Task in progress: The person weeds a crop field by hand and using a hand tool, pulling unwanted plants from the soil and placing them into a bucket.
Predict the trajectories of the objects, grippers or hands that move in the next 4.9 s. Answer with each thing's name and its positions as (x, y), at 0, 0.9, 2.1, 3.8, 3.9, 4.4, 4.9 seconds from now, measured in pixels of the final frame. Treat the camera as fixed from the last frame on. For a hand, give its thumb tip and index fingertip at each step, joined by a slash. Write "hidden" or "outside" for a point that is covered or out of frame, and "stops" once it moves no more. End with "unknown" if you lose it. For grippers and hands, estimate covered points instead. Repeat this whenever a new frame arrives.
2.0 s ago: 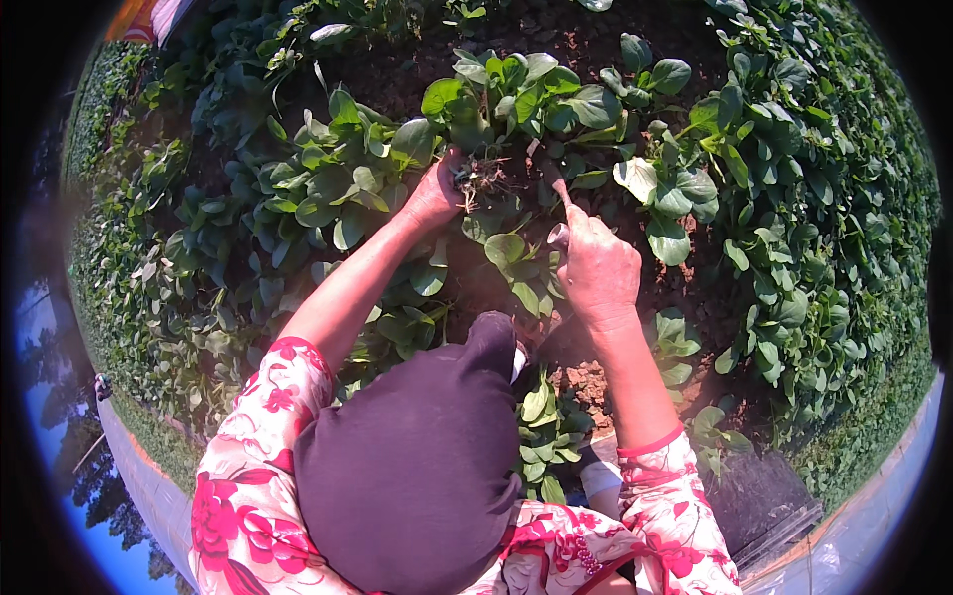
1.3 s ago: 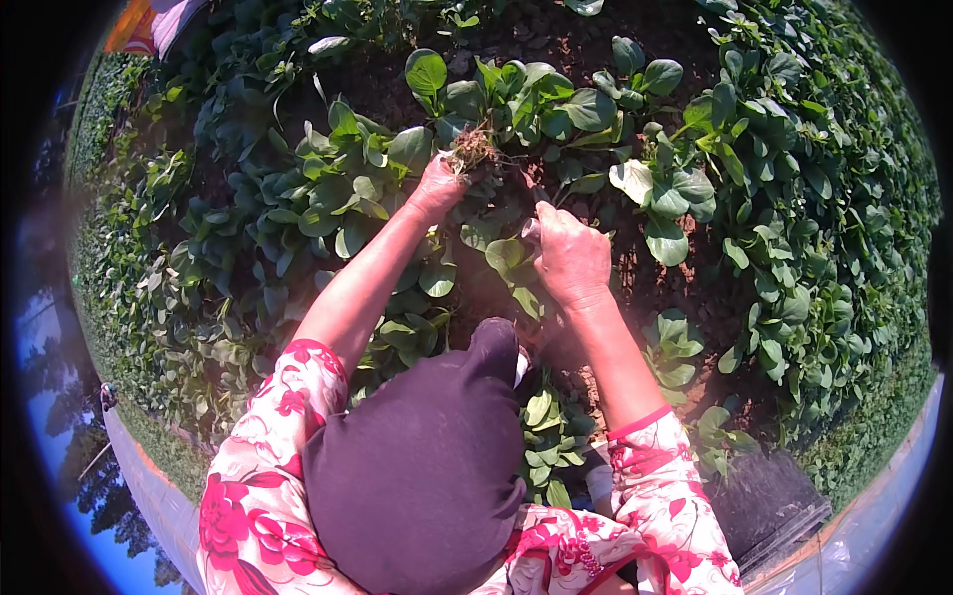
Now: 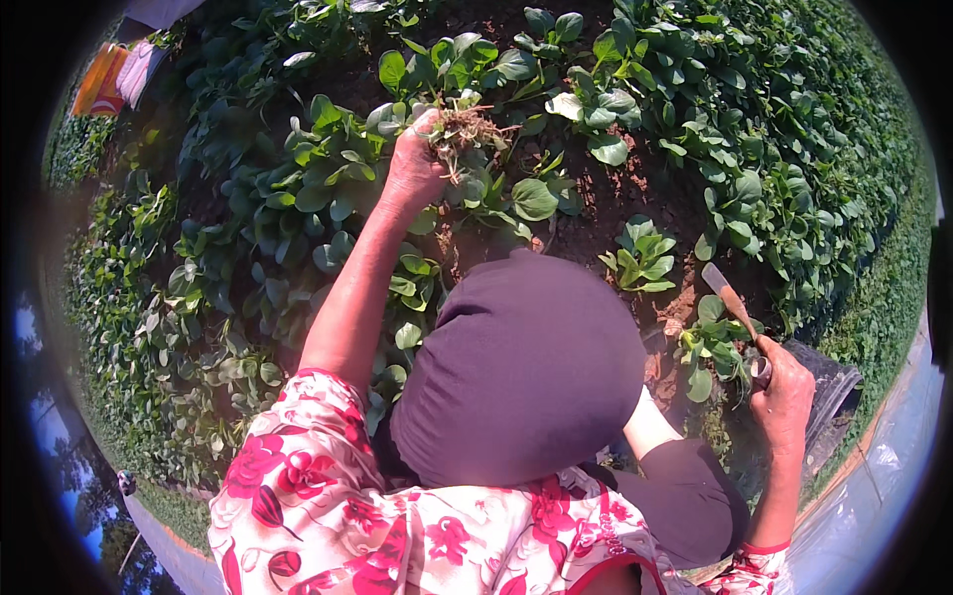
metal weeding knife with tube handle: (739, 317) hidden (833, 421) hidden (808, 362) (575, 214) (544, 274)
handful of weeds: (465, 137) (879, 495) hidden hidden hidden hidden hidden
right hand: (764, 371)/(764, 337) (721, 473)/(723, 475) (821, 453)/(852, 441) (655, 369)/(654, 365) (647, 359)/(645, 360) (634, 359)/(636, 368) (751, 425)/(748, 427)

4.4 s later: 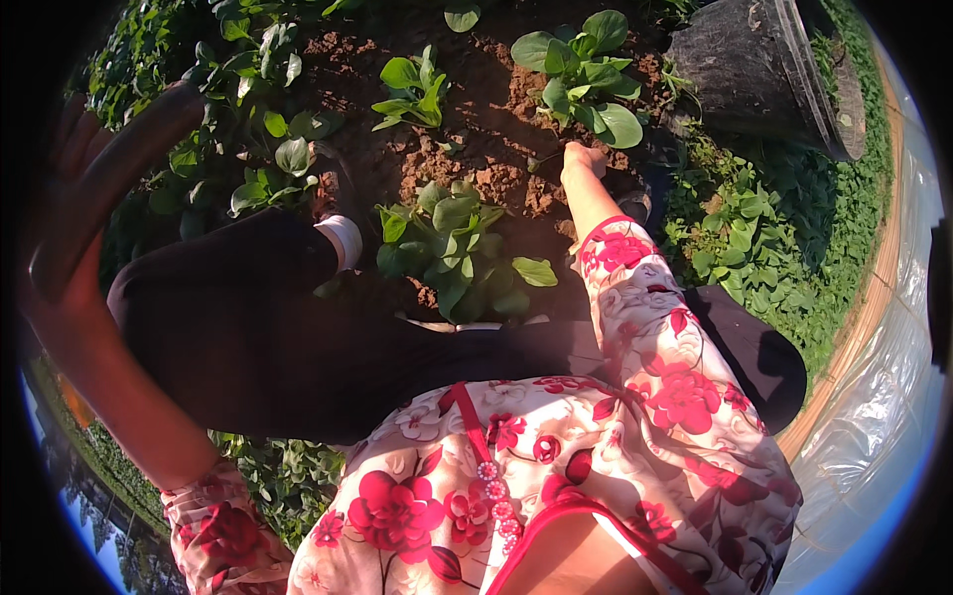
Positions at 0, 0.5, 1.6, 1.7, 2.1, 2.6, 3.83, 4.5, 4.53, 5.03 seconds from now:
metal weeding knife with tube handle: (97, 201) (115, 210) (100, 103) (130, 78) (198, 56) (228, 102) (255, 139) hidden hidden (879, 273)
small folding stool: hidden (489, 336) (462, 375) (469, 389) (463, 392) (455, 415) (426, 60) (470, 80) stops
right hand: (570, 147)/(585, 153) (699, 93)/(700, 98) (528, 355)/(532, 356) (507, 360)/(508, 363) (468, 357)/(471, 357) (476, 400)/(484, 399) (428, 37)/(437, 37) unknown

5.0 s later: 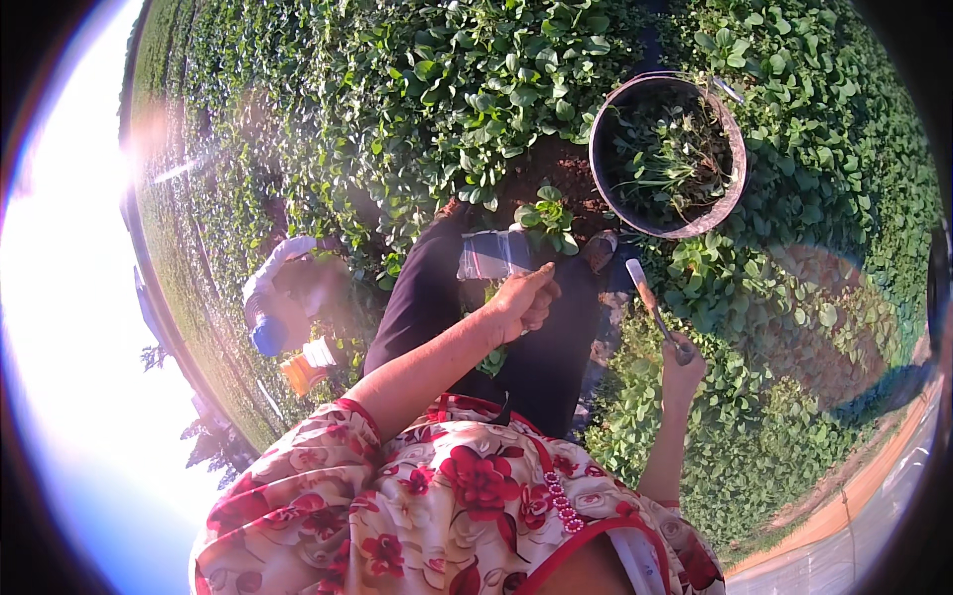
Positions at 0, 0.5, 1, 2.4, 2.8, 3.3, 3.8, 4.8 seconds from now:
metal weeding knife with tube handle: (655, 312) (640, 317) (612, 355) hidden hidden (658, 137) (686, 218) (610, 271)
dark plastic bucket: (667, 156) (667, 156) (667, 156) (692, 156) (696, 158) (684, 68) (638, 6) (660, 20)
left hand: (548, 263)/(553, 293) (478, 202)/(479, 224) (371, 118)/(376, 125) (619, 115)/(618, 102) (630, 112)/(632, 106) outside outside (493, 69)/(503, 75)
right hand: (667, 345)/(670, 337) (641, 348)/(651, 345) (610, 378)/(621, 389) (668, 229)/(669, 226) (655, 218)/(660, 206) (675, 139)/(680, 125) (658, 226)/(668, 220) (603, 284)/(612, 282)

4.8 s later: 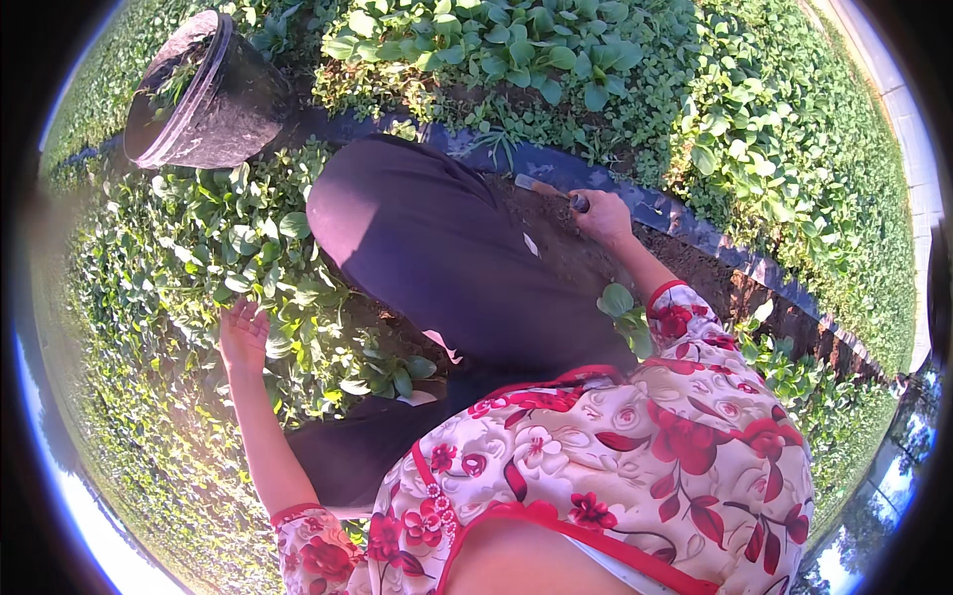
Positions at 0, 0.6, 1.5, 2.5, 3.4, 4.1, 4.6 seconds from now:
metal weeding knife with tube handle: (554, 193) (539, 210) (497, 186) (429, 192) (458, 189) (443, 186) (439, 186)
handful of weeds: hidden (402, 169) (402, 169) (373, 167) (388, 183) (394, 173) (388, 188)
left hand: (224, 307)/(243, 300) (306, 326)/(311, 316) (332, 273)/(340, 270) (388, 200)/(384, 190) (381, 193)/(377, 185) (387, 187)/(383, 172) (378, 209)/(373, 196)
right hand: (575, 206)/(574, 193) (555, 228)/(556, 218) (516, 204)/(510, 190) (437, 198)/(430, 189) (482, 205)/(469, 187) (460, 198)/(449, 184) (468, 205)/(453, 186)

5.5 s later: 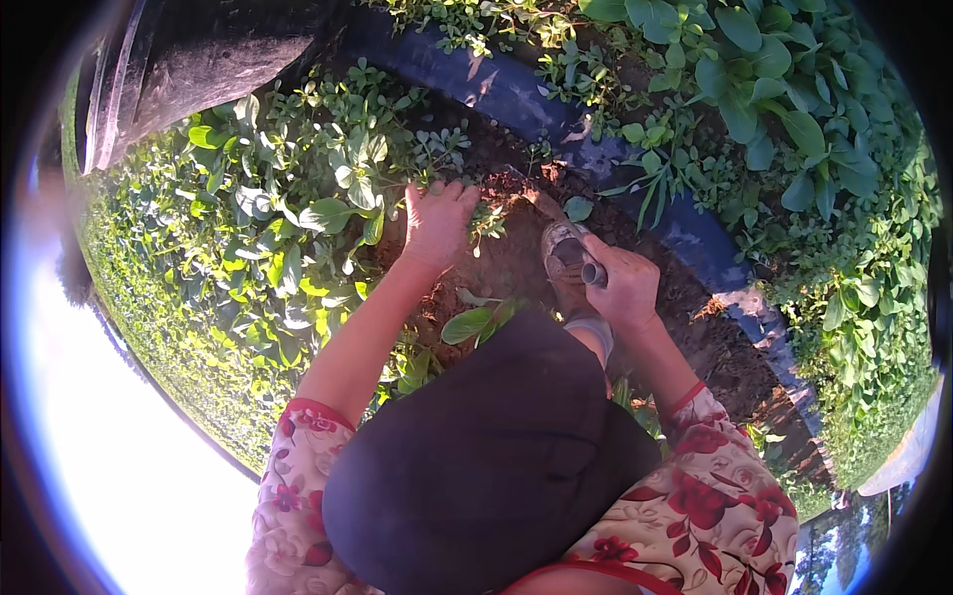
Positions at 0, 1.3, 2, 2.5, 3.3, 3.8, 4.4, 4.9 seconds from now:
metal weeding knife with tube handle: (566, 226) (525, 231) (464, 203) (425, 183) (461, 198) (467, 188) (491, 168) (476, 148)
handful of weeds: (484, 220) (464, 299) (421, 192) (395, 177) (370, 151) (401, 152) (402, 186) (419, 156)
left hand: (454, 218)/(466, 197) (446, 284)/(444, 264) (396, 184)/(396, 174) (375, 188)/(374, 177) (341, 160)/(345, 147) (363, 173)/(379, 139) (377, 182)/(389, 156) (394, 155)/(409, 123)
right hand: (588, 266)/(583, 233) (551, 261)/(535, 226) (470, 213)/(459, 193) (432, 187)/(424, 177) (475, 209)/(460, 191) (478, 208)/(467, 186) (510, 207)/(501, 176) (482, 154)/(474, 142)

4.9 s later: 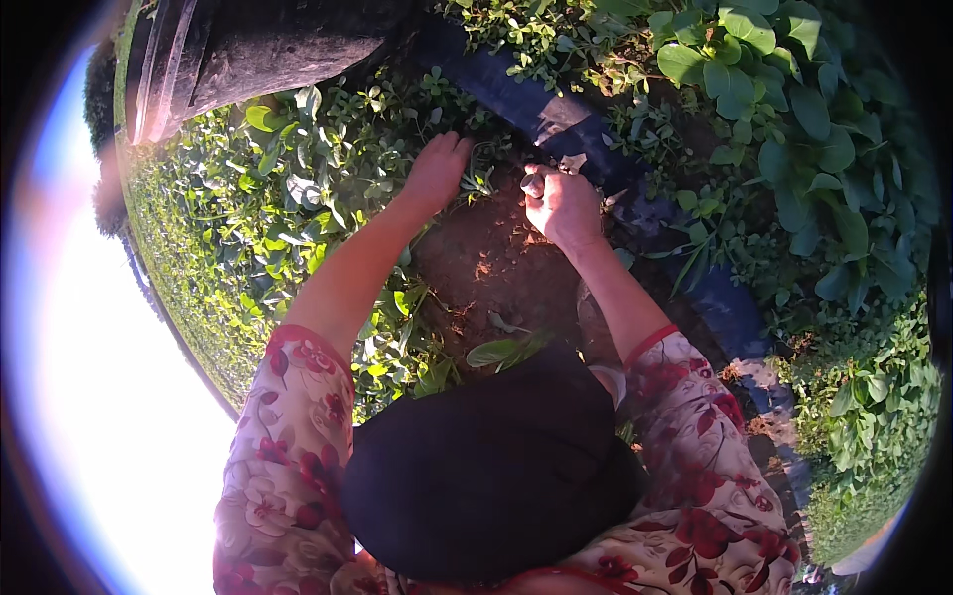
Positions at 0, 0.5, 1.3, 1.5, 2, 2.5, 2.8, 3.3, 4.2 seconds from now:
metal weeding knife with tube handle: (532, 181) (496, 168) (494, 191) (505, 199) (457, 173) (476, 155) (472, 198) (441, 172) (433, 177)
handful of weeds: (475, 178) (471, 150) (463, 163) (437, 196) (434, 144) (444, 144) (419, 201) (408, 181) (409, 178)
left hand: (450, 170)/(470, 140) (450, 147)/(454, 117) (441, 147)/(449, 123) (414, 182)/(416, 164) (417, 140)/(418, 129) (422, 128)/(426, 110) (400, 176)/(401, 168) (392, 160)/(395, 150) (384, 156)/(383, 149)
right hand: (537, 188)/(530, 174) (500, 173)/(502, 151) (507, 204)/(499, 171) (513, 229)/(507, 196) (464, 181)/(460, 162) (482, 170)/(481, 148) (477, 218)/(473, 185) (453, 182)/(446, 155) (441, 181)/(441, 172)

